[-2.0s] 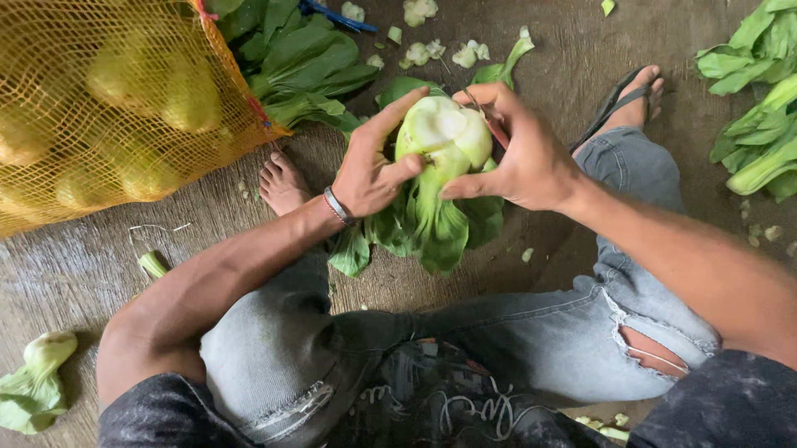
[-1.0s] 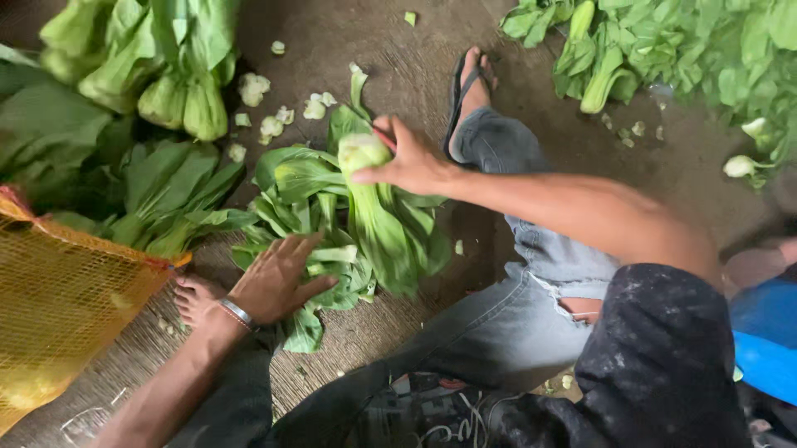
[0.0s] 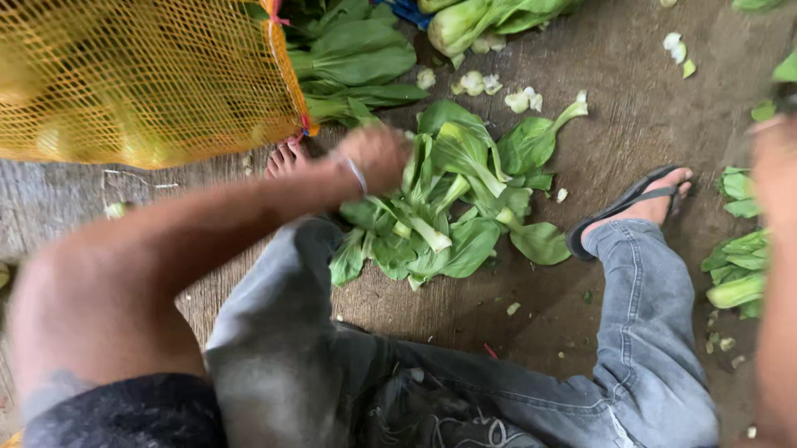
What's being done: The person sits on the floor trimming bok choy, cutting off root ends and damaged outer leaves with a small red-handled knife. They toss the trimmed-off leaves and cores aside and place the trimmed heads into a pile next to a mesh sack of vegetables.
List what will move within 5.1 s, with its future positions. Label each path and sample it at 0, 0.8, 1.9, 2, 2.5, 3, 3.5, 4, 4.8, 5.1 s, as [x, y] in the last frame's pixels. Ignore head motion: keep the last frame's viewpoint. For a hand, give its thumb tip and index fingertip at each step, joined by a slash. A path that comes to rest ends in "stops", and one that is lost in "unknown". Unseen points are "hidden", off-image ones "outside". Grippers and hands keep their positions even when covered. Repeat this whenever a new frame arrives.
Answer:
small red-handled knife: hidden [580, 200] [566, 194] [535, 202] [594, 299] [519, 242] [456, 235] [434, 223] [441, 219] [458, 187]
large bok choy head: [662, 181] outside outside hidden hidden hidden hidden hidden hidden hidden
large bok choy head: [492, 17] [512, 12] [456, 233] [432, 237] [352, 232] [437, 211] [404, 223] [379, 215] [376, 221] [384, 234]
outer bok choy leaf: hidden hidden hidden hidden [529, 274] [442, 287] stops
left hand: [403, 186]/[393, 158] [464, 65]/outside [456, 208]/[470, 113] [443, 212]/[457, 138] [378, 87]/[431, 102] [450, 220]/[454, 108] [434, 247]/[425, 145] [417, 243]/[398, 148] [409, 247]/[400, 157] [405, 267]/[412, 183]

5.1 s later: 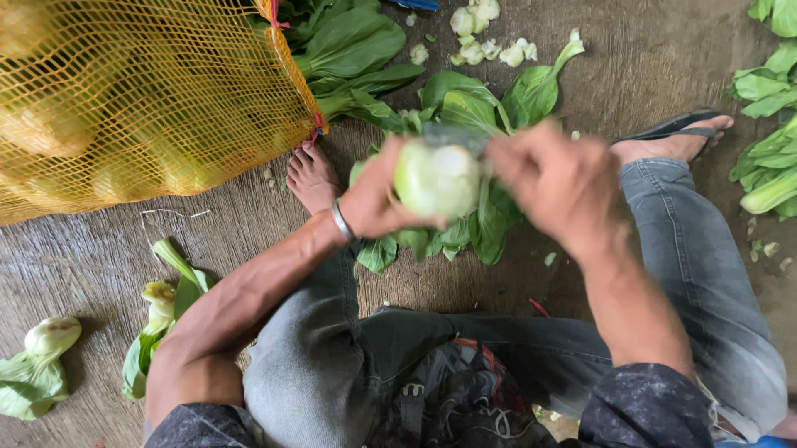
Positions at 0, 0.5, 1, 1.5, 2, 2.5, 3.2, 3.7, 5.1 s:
small red-handled knife: [479, 143] [492, 190] [547, 171] [498, 185] [678, 78] [503, 142] [478, 149] [498, 160] [458, 187]
large bok choy head: [436, 187] [447, 177] [430, 185] [466, 248] hidden hidden hidden hidden hidden
small bok choy head: [359, 97] [359, 97] [359, 97] [359, 97] [359, 97] [359, 97] [362, 99] [377, 99] [438, 171]
long-stalked bok choy leaf: hidden [489, 191] [481, 159] [527, 136] stops
left hand: [443, 233]/[434, 151] [458, 216]/[433, 132] [434, 194]/[424, 132] [410, 162]/[399, 160] [426, 169]/[413, 156] [311, 67]/[300, 41] [327, 128]/[321, 92] [366, 132]/[336, 88] [448, 194]/[444, 149]
right hand: [503, 144]/[535, 138] [470, 211]/[496, 155] [495, 188]/[512, 148] [480, 191]/[475, 179] [729, 17]/[712, 18] [488, 136]/[481, 130] [461, 158]/[455, 151] [481, 153]/[475, 144] [455, 200]/[488, 181]

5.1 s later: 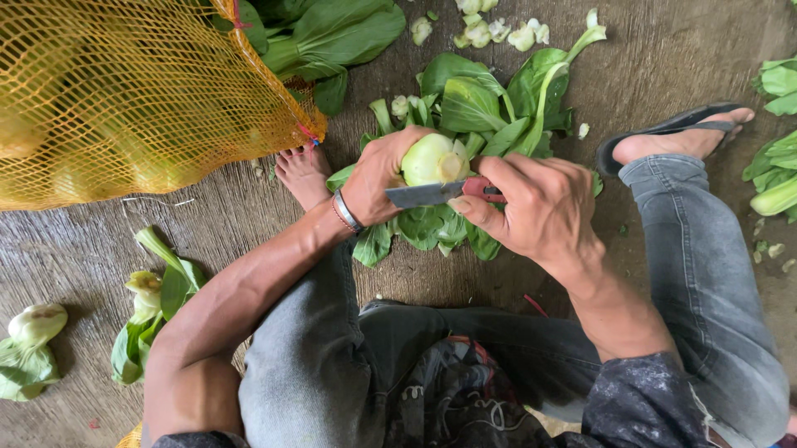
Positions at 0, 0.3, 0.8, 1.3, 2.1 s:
small red-handled knife: [455, 190] [462, 186] [641, 193] [788, 199] [528, 112]
small bok choy head: [433, 174] [430, 181] [438, 196] hidden hidden
left hand: [445, 193]/[442, 145] [452, 209]/[446, 152] [447, 206]/[446, 139] [422, 230]/[429, 185] [277, 35]/[262, 0]
right hand: [451, 205]/[488, 183] [468, 187]/[500, 173] [444, 180]/[451, 146] outside [504, 111]/[502, 104]

